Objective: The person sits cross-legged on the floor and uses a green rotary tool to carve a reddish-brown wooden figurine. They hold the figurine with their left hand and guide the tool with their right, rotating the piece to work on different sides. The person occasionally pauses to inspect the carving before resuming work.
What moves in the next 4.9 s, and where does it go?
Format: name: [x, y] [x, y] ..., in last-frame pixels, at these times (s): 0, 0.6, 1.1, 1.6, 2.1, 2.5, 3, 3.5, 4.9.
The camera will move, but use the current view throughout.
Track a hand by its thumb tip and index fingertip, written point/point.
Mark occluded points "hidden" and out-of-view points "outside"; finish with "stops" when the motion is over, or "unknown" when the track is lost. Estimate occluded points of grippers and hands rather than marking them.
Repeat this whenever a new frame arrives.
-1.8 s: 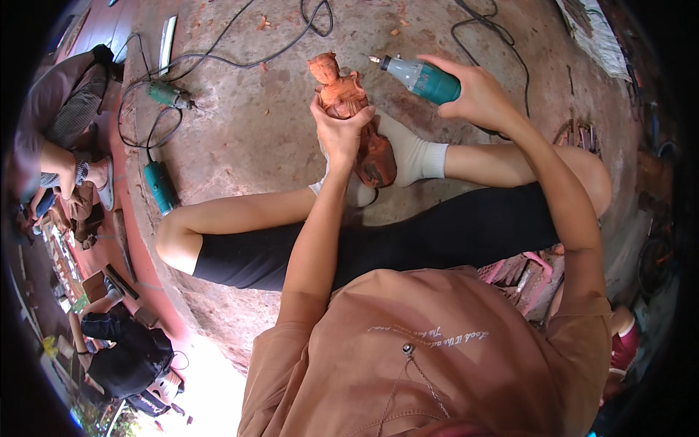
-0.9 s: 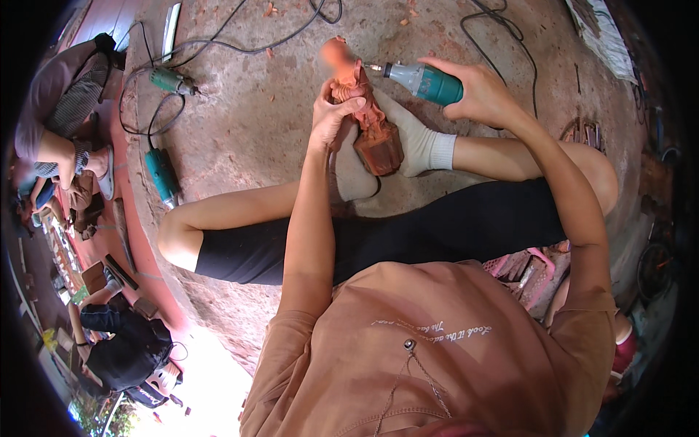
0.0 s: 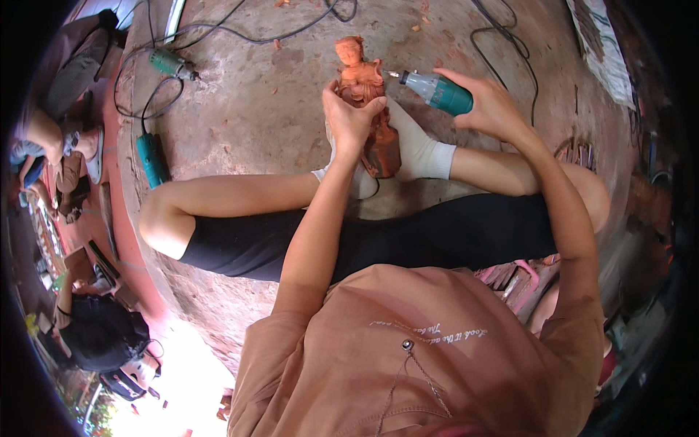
reddish-brown wooden figurine: [367, 101] [374, 102] [370, 102] [374, 103] [376, 112] [372, 107] [349, 105] [346, 121] [368, 100]
green rotary tool: [448, 95] [455, 93] [452, 92] [449, 92] [454, 90] [460, 73] [465, 81] [443, 108] [442, 101]
left hand: [384, 101]/[337, 82] [396, 112]/[351, 94] [392, 109]/[347, 94] [391, 112]/[354, 95] [360, 77]/[338, 66] [363, 32]/[370, 41] [277, 86]/[279, 89] [296, 109]/[297, 115] [328, 107]/[335, 118]
right hand: [464, 121]/[438, 73] [467, 115]/[445, 65] [462, 116]/[442, 65] [460, 117]/[438, 65] [461, 115]/[441, 60] [463, 101]/[448, 45] [469, 108]/[450, 49] [459, 131]/[426, 77] [458, 124]/[424, 72]

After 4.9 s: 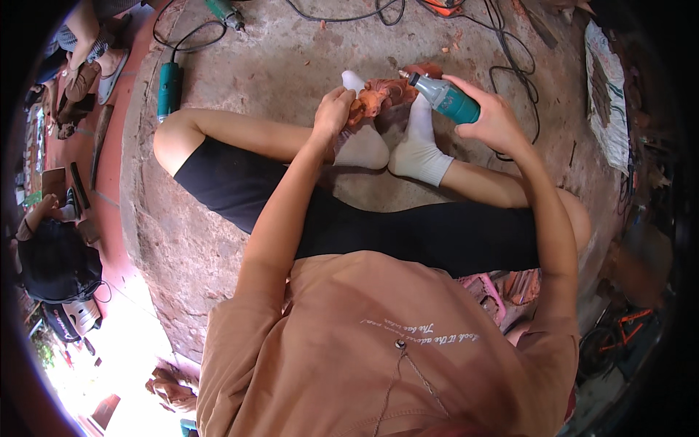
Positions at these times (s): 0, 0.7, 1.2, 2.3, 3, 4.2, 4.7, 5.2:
green rotary tool: [455, 104] [438, 128] [408, 138] [403, 137] stops
left hand: [350, 91]/[352, 104] [435, 124]/[437, 121] [416, 141]/[416, 134] [413, 140]/[410, 131] stops
right hand: [465, 127]/[447, 76] [431, 154]/[435, 110] [401, 160]/[411, 119] stops

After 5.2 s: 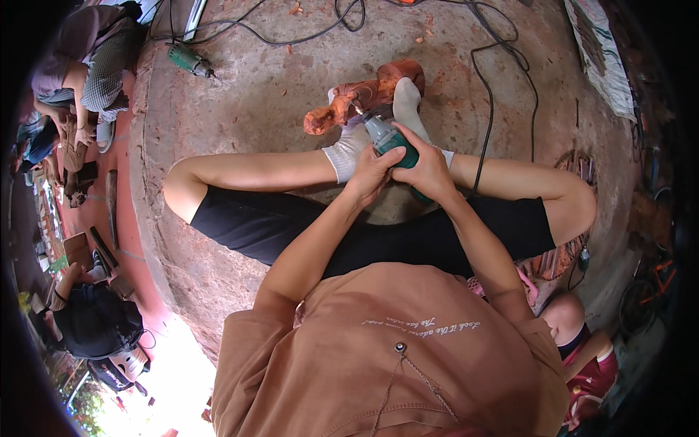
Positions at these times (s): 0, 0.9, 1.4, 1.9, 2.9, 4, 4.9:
green rotary tool: [394, 145] [396, 143] [414, 131] stops
left hand: [403, 148]/[402, 137] [404, 146]/[404, 138] [418, 137]/[414, 123] [411, 135]/[412, 123] [409, 133]/[410, 121] [410, 137]/[410, 124] [414, 137]/[411, 122]
right hand: [393, 171]/[395, 122] [395, 170]/[398, 121] [415, 161]/[409, 111] [412, 162]/[405, 112] [412, 160]/[401, 112] [410, 160]/[401, 113] [415, 161]/[407, 111]

